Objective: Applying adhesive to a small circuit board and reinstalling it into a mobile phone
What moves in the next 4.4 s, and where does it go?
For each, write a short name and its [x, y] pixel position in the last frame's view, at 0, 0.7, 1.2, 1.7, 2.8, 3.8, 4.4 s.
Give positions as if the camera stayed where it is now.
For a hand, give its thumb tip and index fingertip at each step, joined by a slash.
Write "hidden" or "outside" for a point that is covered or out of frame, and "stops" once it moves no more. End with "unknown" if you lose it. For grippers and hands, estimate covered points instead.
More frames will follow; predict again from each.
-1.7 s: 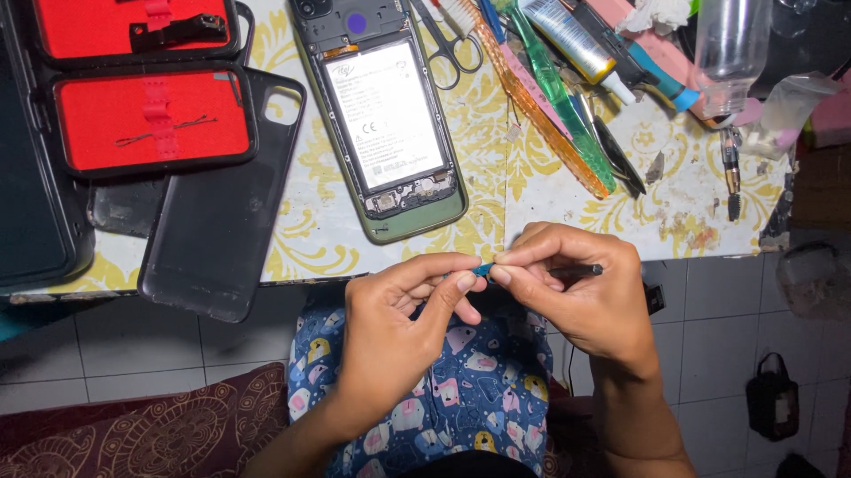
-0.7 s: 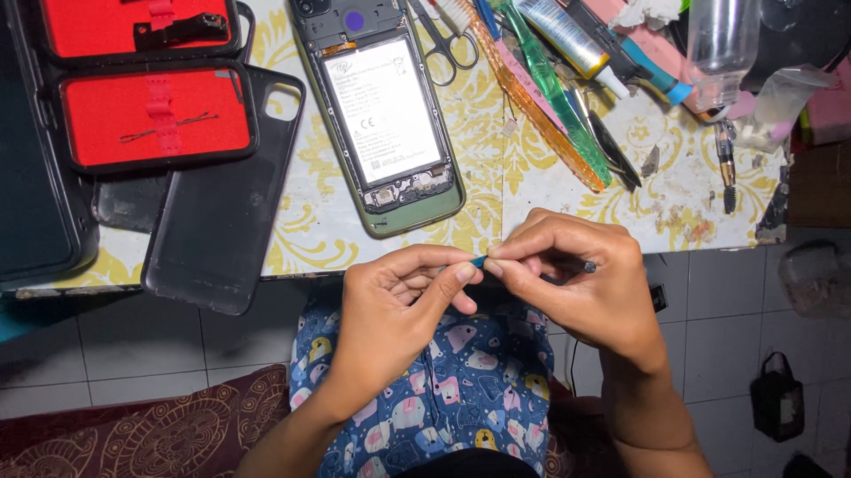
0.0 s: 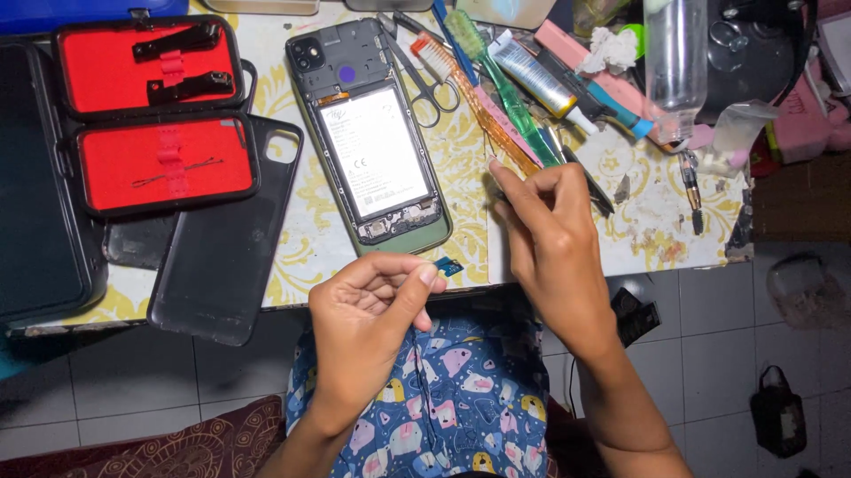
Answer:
small blue circuit board: [447, 267] [415, 229] [470, 219] [481, 241] [502, 264] [472, 263] [482, 260]
small black screwdriver: [527, 229] [501, 176] stops
left hand: [427, 269]/[431, 269] [402, 238]/[402, 235] [455, 227]/[456, 226] [465, 243]/[467, 243] [492, 289]/[499, 262] [480, 279]/[477, 243] [482, 281]/[477, 246]
right hand: [504, 204]/[495, 159] [437, 306]/[437, 277] [436, 294]/[432, 276] [430, 311]/[427, 303] [528, 258]/[531, 245] [490, 241]/[501, 229] [492, 241]/[502, 228]

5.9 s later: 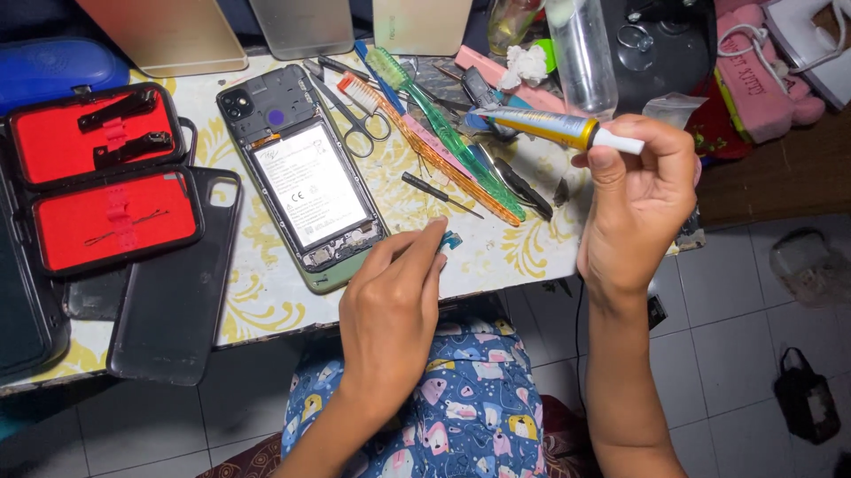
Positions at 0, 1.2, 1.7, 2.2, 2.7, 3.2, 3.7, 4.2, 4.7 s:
small blue circuit board: [451, 240] hidden [429, 251] stops
yellow and silver glue tube: [539, 125] [371, 241] [378, 195] [351, 220] [334, 214] [339, 210] [321, 197] [420, 238] [557, 237]
white glue tube cap: [618, 142] hidden hidden [437, 226] [445, 217] [452, 208] [543, 151] stops
left hand: [434, 258]/[441, 220] [402, 253]/[399, 231] [401, 254]/[345, 168] [388, 233]/[348, 198] [368, 226]/[321, 186] [367, 216]/[320, 185] [343, 205]/[301, 177] [454, 248]/[412, 217] [421, 262]/[444, 244]
right hand: [603, 144]/[627, 137] [433, 247]/[408, 229] [434, 226]/[429, 220] [431, 236]/[439, 226] [419, 238]/[426, 226] [454, 215]/[462, 211] [552, 157]/[549, 153] [455, 237]/[446, 195] [525, 228]/[553, 210]

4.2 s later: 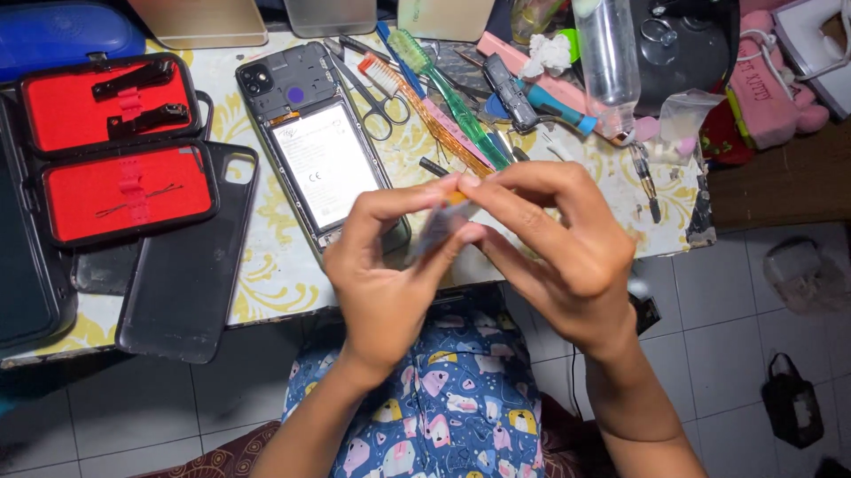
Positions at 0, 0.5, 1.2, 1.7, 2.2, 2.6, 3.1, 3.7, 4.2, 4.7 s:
yellow and silver glue tube: [445, 222] [579, 229] [594, 224] [576, 211] [557, 214] [544, 210] [543, 211] stops
left hand: [478, 234]/[438, 200] [436, 250]/[461, 233] [454, 253]/[446, 231] [456, 255]/[448, 230] [455, 255]/[446, 231] [455, 250]/[442, 235] [452, 253]/[449, 233] stops
right hand: [478, 223]/[473, 179] [545, 219]/[572, 201] [558, 220]/[577, 208] [539, 215]/[565, 201] [532, 207]/[555, 203] [520, 201]/[554, 197] [519, 203]/[551, 200] [514, 203]/[544, 196] stops

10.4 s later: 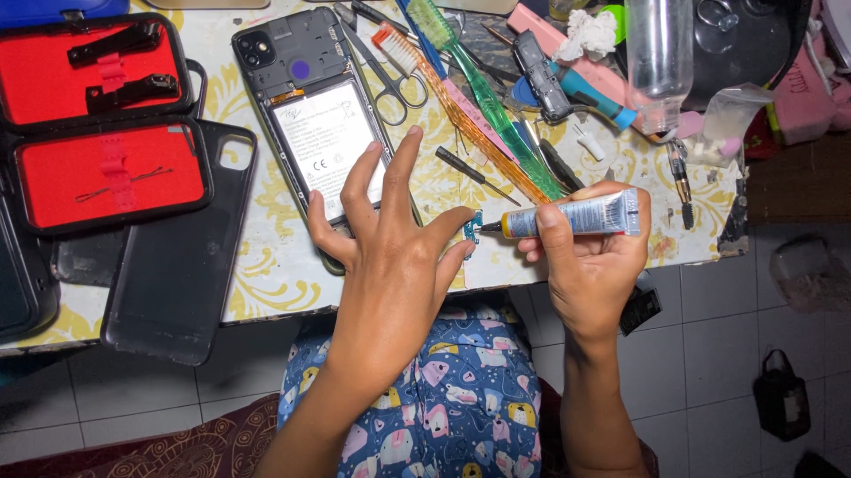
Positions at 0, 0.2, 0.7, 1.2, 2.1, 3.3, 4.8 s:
right hand: [548, 205]/[587, 202] [542, 207]/[581, 202] [541, 207]/[581, 202] [553, 205]/[591, 202] [534, 208]/[570, 207] [538, 209]/[576, 204] [543, 211]/[584, 207]

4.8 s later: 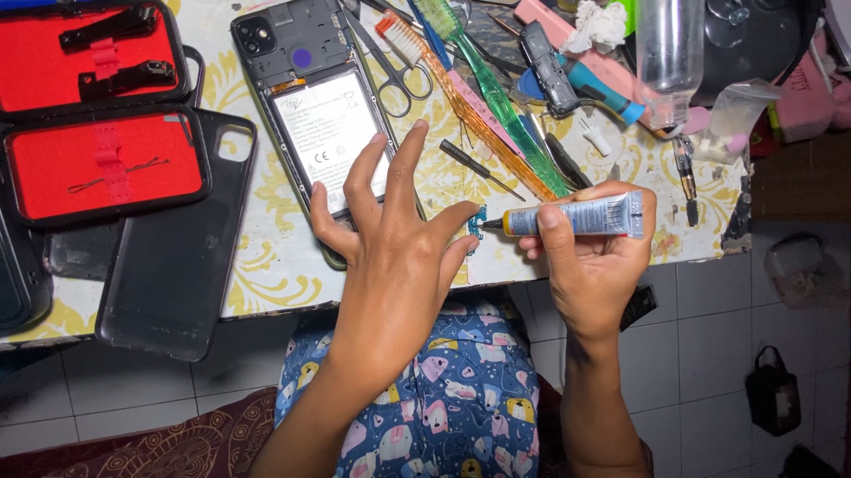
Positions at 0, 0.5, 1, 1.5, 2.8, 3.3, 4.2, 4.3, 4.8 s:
small blue circuit board: [476, 222] [476, 222] [476, 225] [476, 223] [481, 227] [481, 227] [483, 217] [481, 219] [486, 240]
yellow and silver glue tube: [573, 216] [571, 217] [591, 221] [699, 232] [624, 194] [636, 194] stops
left hand: [473, 249]/[476, 224] [475, 247]/[475, 223] [471, 251]/[474, 225] [471, 246]/[468, 229] [430, 252]/[447, 248] [438, 248]/[450, 244] [451, 240]/[467, 212] [459, 235]/[464, 210] [463, 240]/[479, 234]
right hand: [549, 206]/[590, 203] [547, 205]/[588, 203] [569, 206]/[607, 206] [674, 249]/[718, 249] [620, 198]/[631, 187] [482, 259]/[514, 232] [507, 234]/[512, 220] [508, 234]/[512, 220] [509, 256]/[520, 235]

